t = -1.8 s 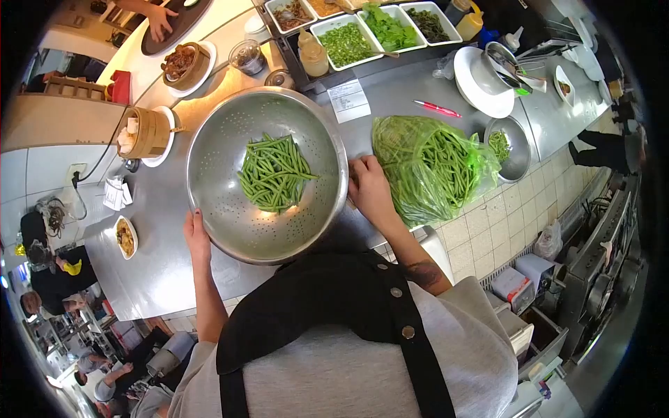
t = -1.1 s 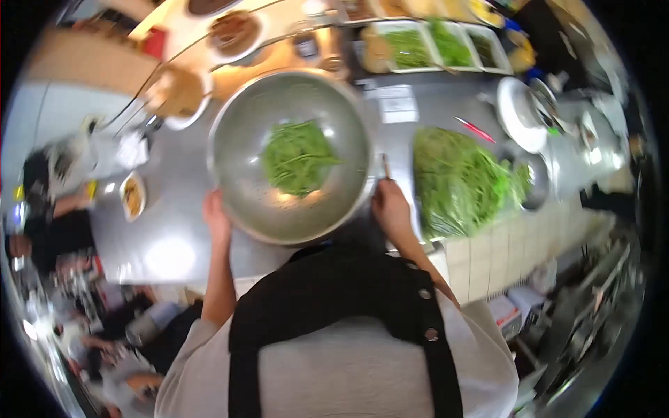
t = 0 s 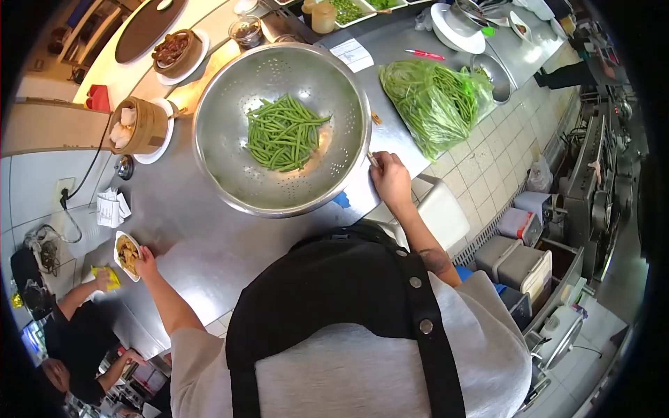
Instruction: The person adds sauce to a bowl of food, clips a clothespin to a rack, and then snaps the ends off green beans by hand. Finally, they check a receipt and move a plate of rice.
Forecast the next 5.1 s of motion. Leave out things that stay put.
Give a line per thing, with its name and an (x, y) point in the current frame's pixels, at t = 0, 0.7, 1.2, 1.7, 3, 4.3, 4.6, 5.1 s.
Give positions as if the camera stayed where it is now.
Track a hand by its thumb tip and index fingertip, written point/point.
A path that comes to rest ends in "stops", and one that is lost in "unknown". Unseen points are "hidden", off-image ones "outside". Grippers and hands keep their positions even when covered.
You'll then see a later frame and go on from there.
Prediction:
white square bowl of food: (128, 256) (221, 251) (223, 259) (220, 263) (197, 259) (223, 268) stops
wooden clothespin with dark markings: (372, 160) (351, 167) (321, 177) (252, 272) (222, 215) (227, 223) stops
blue cloth: (341, 200) (341, 200) (341, 200) (341, 200) (341, 200) (254, 259) (249, 229) (267, 269)
left hand: (134, 256)/(136, 248) (249, 272)/(239, 264) (253, 274)/(252, 264) (242, 280)/(250, 271) (227, 282)/(221, 274) (215, 289)/(213, 278) stops
right hand: (376, 168)/(378, 159) (376, 118)/(384, 117) (339, 192)/(335, 181) (269, 280)/(261, 285) (271, 124)/(271, 124) (239, 258)/(235, 256) (243, 255)/(236, 252) (249, 271)/(244, 270)

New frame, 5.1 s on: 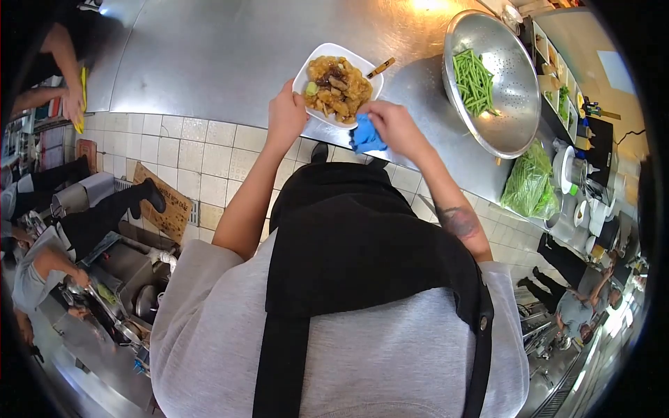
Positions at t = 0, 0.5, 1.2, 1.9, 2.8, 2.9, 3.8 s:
white square bowl of food: (338, 86) (325, 65) (303, 80) (280, 54) (275, 37) stops
wooden clothespin with dark markings: (380, 68) (362, 40) (317, 38) (307, 19) (312, 10) stops
blue cloth: (367, 134) (406, 129) (416, 131) stops
glass jar of dark sauce: (519, 26) (519, 26) (504, 27) (440, 4) (357, 63) (358, 63) (343, 65)
clear round jar lid: hidden hidden (504, 21) outside (356, 52) (357, 52) (318, 42)
small clear plastic spoon: hidden hidden hidden hidden (365, 43) (367, 44) (344, 71)
left hand: (295, 94)/(300, 81) (295, 77)/(299, 73) (298, 110)/(302, 102) (251, 70)/(258, 69) (348, 58)/(353, 51) (348, 57)/(355, 51) (307, 43)/(316, 41)
right hand: (371, 116)/(363, 110) (429, 142)/(422, 126) (498, 21)/(509, 8) (453, 12)/outside (372, 39)/(372, 35) (371, 39)/(371, 37) (351, 69)/(353, 67)

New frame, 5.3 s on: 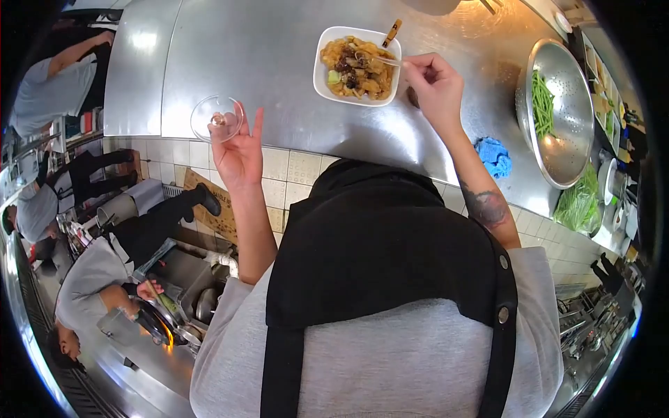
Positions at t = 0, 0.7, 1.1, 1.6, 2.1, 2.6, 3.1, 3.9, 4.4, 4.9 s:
clear round jar lid: (216, 119) (282, 86) (422, 94) (427, 94) (436, 90) (436, 84) stops
small clear plastic spoon: (383, 61) (388, 54) (462, 81) stops
squeeze bottle of tan sauce: hidden hidden hidden (606, 111) (606, 111) (595, 94) (546, 41) (474, 66) hidden (600, 104)
wooden clothespin: hidden hidden hidden hidden hidden hidden hidden (535, 49) (528, 29) (523, 17)
left hand: (211, 126)/(216, 120) (272, 89)/(269, 82) (427, 97)/(429, 87) (438, 98)/(449, 94) (452, 98)/(460, 90) (459, 130)/(462, 101) (398, 164)/(387, 139) (364, 116)/(358, 91) (504, 37)/(501, 27) (505, 15)/(503, 7)
right hand: (408, 66)/(407, 64) (413, 68)/(413, 65) (486, 105)/(483, 102) (537, 148)/(537, 134) (602, 160)/(602, 150) (587, 93)/(596, 102) (554, 68)/(557, 35) (480, 83)/(483, 58) unknown

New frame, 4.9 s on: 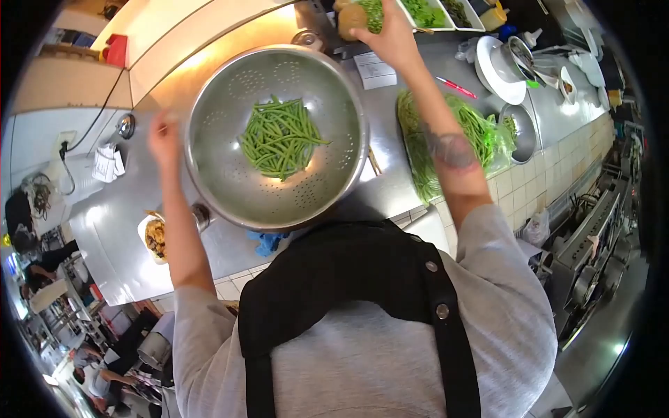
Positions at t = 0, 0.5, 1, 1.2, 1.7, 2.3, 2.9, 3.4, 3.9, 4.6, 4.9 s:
glass jar of dark sauce: (200, 216) (200, 216) (200, 216) (200, 216) (200, 216) (191, 221) (219, 31) (297, 10) (244, 68) hidden hidden
clear round jar lid: (197, 215) (197, 215) (197, 215) (197, 215) (197, 215) (188, 213) (212, 26) (286, 10) hidden hidden hidden
wooden clothespin: (374, 162) (374, 162) (368, 154) (371, 158) (372, 168) (373, 180) (366, 163) (360, 151) (386, 167) (472, 166) (454, 186)
wooden clothespin: (167, 118) (407, 99) (374, 150) (375, 157) (372, 171) (368, 188) hidden hidden (384, 170) (470, 176) (447, 200)
white stool: (426, 230) (426, 230) (426, 230) (426, 230) (426, 230) (426, 230) hidden hidden hidden hidden (402, 268)
left hand: (174, 120)/(171, 112) (392, 132)/(385, 89) (298, 208)/(295, 187) (296, 261)/(293, 246) (264, 297)/(254, 285) (199, 231)/(171, 215) (227, 38)/(199, 15) (307, 18)/outside (239, 192)/(205, 176) (347, 293)/(340, 290) (388, 273)/(375, 273)
right hand: (360, 24)/outside (385, 115)/(384, 108) (371, 157)/(379, 153) (377, 163)/(384, 157) (363, 169)/(367, 159) (376, 190)/(382, 180) (372, 164)/(369, 152) (371, 153)/(371, 141) (387, 163)/(378, 166) (472, 181)/(466, 166) (458, 198)/(446, 188)

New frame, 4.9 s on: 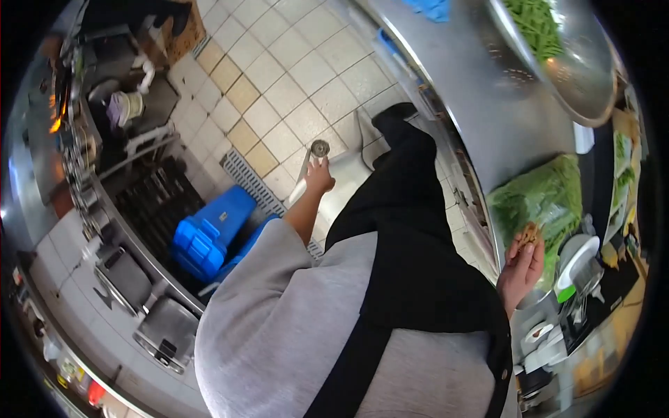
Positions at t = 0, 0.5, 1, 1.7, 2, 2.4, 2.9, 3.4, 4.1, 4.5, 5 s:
wooden clothespin: (527, 235) (511, 144) (507, 136) (517, 138) (517, 138) (517, 138) (517, 138) (517, 138) (473, 250) (489, 248) hidden
wooden clothespin: (531, 232) (507, 137) (511, 137) (410, 213) (382, 227) (404, 216) (438, 174) (449, 182) hidden hidden hidden
white stool: (337, 193) (333, 179) (339, 131) (347, 144) (347, 144) (347, 144) (347, 144) hidden hidden hidden hidden
rack of wooden clothespins: hidden hidden hidden (467, 191) (465, 181) (456, 167) (454, 160) (453, 147) (461, 150) (460, 148) (458, 136)
left hand: (330, 178)/(323, 161) (331, 166)/(323, 157) (326, 136)/(321, 136) (373, 125)/(380, 113) (448, 151)/(468, 149) (450, 155)/(464, 159) (438, 142)/(457, 153) (440, 144)/(458, 151) (444, 147)/(459, 151) (441, 150)/(457, 152) (447, 161)/(464, 158)
right hand: (531, 245)/(534, 226) (500, 151)/(505, 137) (509, 152)/(517, 144) (409, 219)/(412, 210) (374, 229)/(374, 225) (395, 215)/(394, 210) (428, 180)/(426, 175) (442, 190)/(446, 191) (462, 253)/(469, 250) (479, 257)/(483, 252) (483, 279)/(485, 278)

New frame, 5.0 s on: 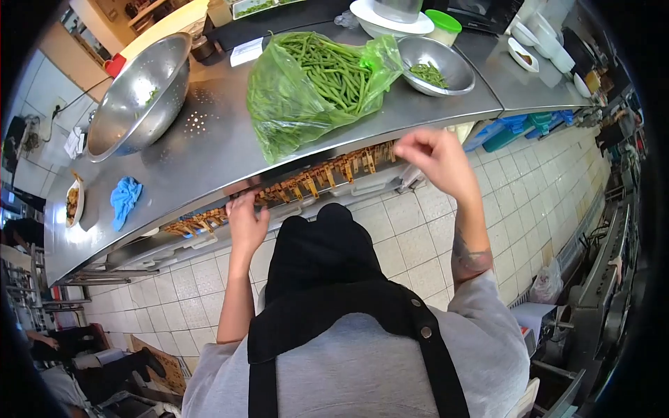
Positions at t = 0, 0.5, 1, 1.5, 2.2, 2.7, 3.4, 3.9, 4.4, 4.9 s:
green plastic bag of beans: (317, 87) (312, 88) (316, 76) (293, 84) (283, 85) stops
handful of green beans: hidden hidden hidden hidden (312, 106) (298, 143) (278, 163) (303, 167) (294, 168) (294, 174)
left hand: (262, 209)/(259, 189) (276, 201)/(280, 182) (318, 112)/(315, 103) (319, 124)/(303, 110) (321, 85)/(341, 99) (302, 130)/(318, 147) (263, 152)/(286, 157) (300, 166)/(314, 164) (296, 164)/(302, 159) (295, 168)/(308, 166)
right hand: (399, 151)/(404, 148) (355, 85)/(361, 83) (352, 109)/(361, 104) (355, 57)/(359, 53) (333, 56)/(339, 54) (338, 112)/(332, 105) (317, 173)/(308, 183) (334, 150)/(331, 157) (319, 179)/(309, 192) (352, 149)/(339, 157)

